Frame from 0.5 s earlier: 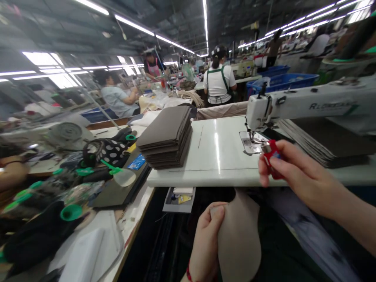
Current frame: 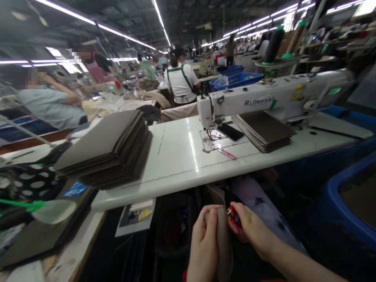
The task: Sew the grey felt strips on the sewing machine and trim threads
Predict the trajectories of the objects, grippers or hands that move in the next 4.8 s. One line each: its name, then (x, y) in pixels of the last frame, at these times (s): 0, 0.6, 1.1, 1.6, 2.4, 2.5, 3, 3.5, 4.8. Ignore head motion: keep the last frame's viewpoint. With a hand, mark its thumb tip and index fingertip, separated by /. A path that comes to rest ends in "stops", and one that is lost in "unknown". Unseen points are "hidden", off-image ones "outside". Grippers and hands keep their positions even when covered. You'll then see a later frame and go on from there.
red lighter: (233, 216) (246, 216) (247, 217) (246, 218) (249, 205) (249, 203) (248, 202) (252, 200) (244, 186)
grey felt strip: (222, 235) (236, 232) (238, 235) (236, 234) (234, 238) (235, 238) (234, 237) (232, 239) outside
left hand: (214, 210)/(222, 211) (231, 207)/(239, 210) (234, 208)/(242, 213) (232, 209)/(239, 211) (228, 211)/(233, 211) (227, 211)/(233, 210) (228, 211)/(233, 209) (221, 208)/(225, 208) outside
right hand: (230, 203)/(236, 231) (242, 202)/(248, 227) (243, 202)/(249, 228) (242, 201)/(248, 228) (238, 213)/(245, 215) (238, 213)/(245, 215) (236, 210)/(244, 212) (241, 206)/(238, 200) (232, 190)/(228, 183)

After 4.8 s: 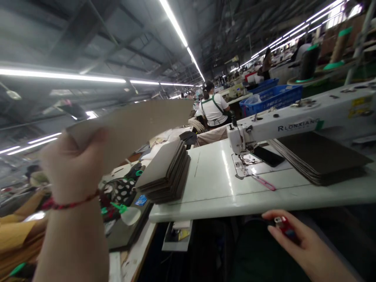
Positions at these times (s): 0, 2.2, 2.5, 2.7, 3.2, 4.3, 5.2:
grey felt strip: (134, 129) (157, 164) stops
grey felt strip: (322, 154) (322, 154) (322, 154) (315, 148) (257, 199) (239, 190) (240, 190)
pink thread snips: (263, 182) hidden hidden hidden hidden (253, 174) (253, 174)
right hand: (270, 230)/(266, 219) (329, 171)/(316, 156) (348, 168)/(315, 158) (349, 164)/(332, 164) unknown

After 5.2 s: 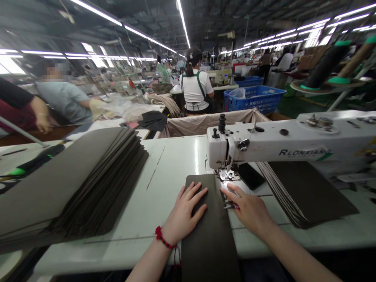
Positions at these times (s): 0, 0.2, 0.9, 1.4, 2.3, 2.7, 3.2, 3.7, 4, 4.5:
grey felt strip: (209, 229) (209, 222) (207, 197) (206, 182) (200, 160) (199, 158) (199, 157) (199, 158) (199, 157) (181, 190)
pink thread snips: (231, 205) (231, 206) (231, 206) (231, 206) (231, 206) (231, 207) (231, 206) (231, 206) (231, 204) (247, 224)
right hand: (238, 203)/(223, 189) (237, 203)/(223, 189) (238, 203)/(223, 189) (238, 204)/(223, 189) (239, 204)/(223, 189) (239, 204)/(223, 190) (240, 204)/(223, 191) (239, 204)/(223, 190) (237, 204)/(223, 190) (250, 227)/(241, 215)

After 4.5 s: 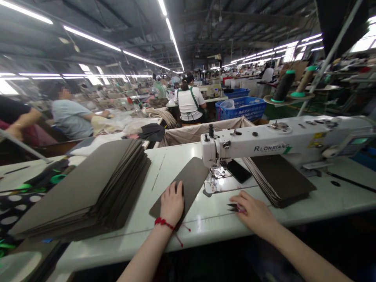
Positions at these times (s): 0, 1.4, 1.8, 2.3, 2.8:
grey felt strip: (182, 188) (198, 219) stops
pink thread snips: (237, 208) (255, 235) (256, 234) (255, 237) (257, 231)
left hand: (179, 195)/(181, 185) (231, 231)/(234, 221) (240, 225)/(243, 229) (240, 225)/(243, 228) (247, 245)/(244, 247)
right hand: (239, 209)/(232, 202) (251, 239)/(258, 248) (254, 236)/(258, 245) (253, 240)/(257, 249) (256, 234)/(255, 242)

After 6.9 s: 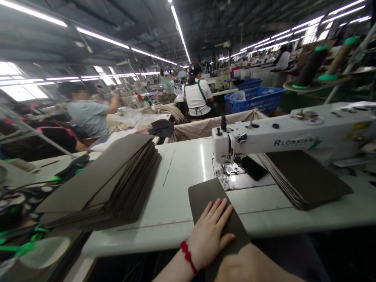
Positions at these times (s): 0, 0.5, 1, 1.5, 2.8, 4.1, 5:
grey felt strip: (216, 219) (213, 213) (219, 208) (220, 205) (217, 195) (208, 164) hidden
left hand: (235, 239)/(236, 209) (219, 218)/(223, 195) (226, 212)/(228, 189) (224, 209)/(228, 189) (219, 199)/(223, 186) (217, 196)/(220, 180) unknown
right hand: outside (235, 187)/(224, 178) (237, 189)/(226, 178) stops

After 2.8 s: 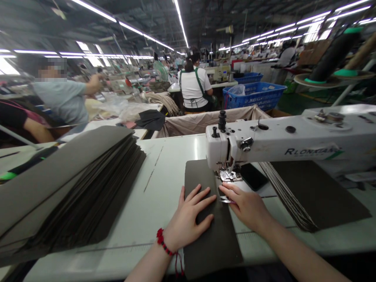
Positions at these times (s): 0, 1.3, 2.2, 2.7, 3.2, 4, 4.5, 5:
grey felt strip: (209, 213) (200, 171) hidden hidden hidden (192, 178) (190, 244) (203, 245)
pink thread snips: (227, 200) (226, 200) (227, 201) (227, 200) (228, 200) (227, 199) (277, 251) (284, 266)
left hand: (210, 216)/(217, 198) (209, 210)/(213, 190) unknown
right hand: (234, 200)/(220, 187) (233, 201)/(220, 187) (233, 200)/(221, 187) (233, 200)/(220, 187) (233, 200)/(220, 187) (234, 201)/(221, 188) (274, 255)/(272, 261) (280, 271)/(282, 276)

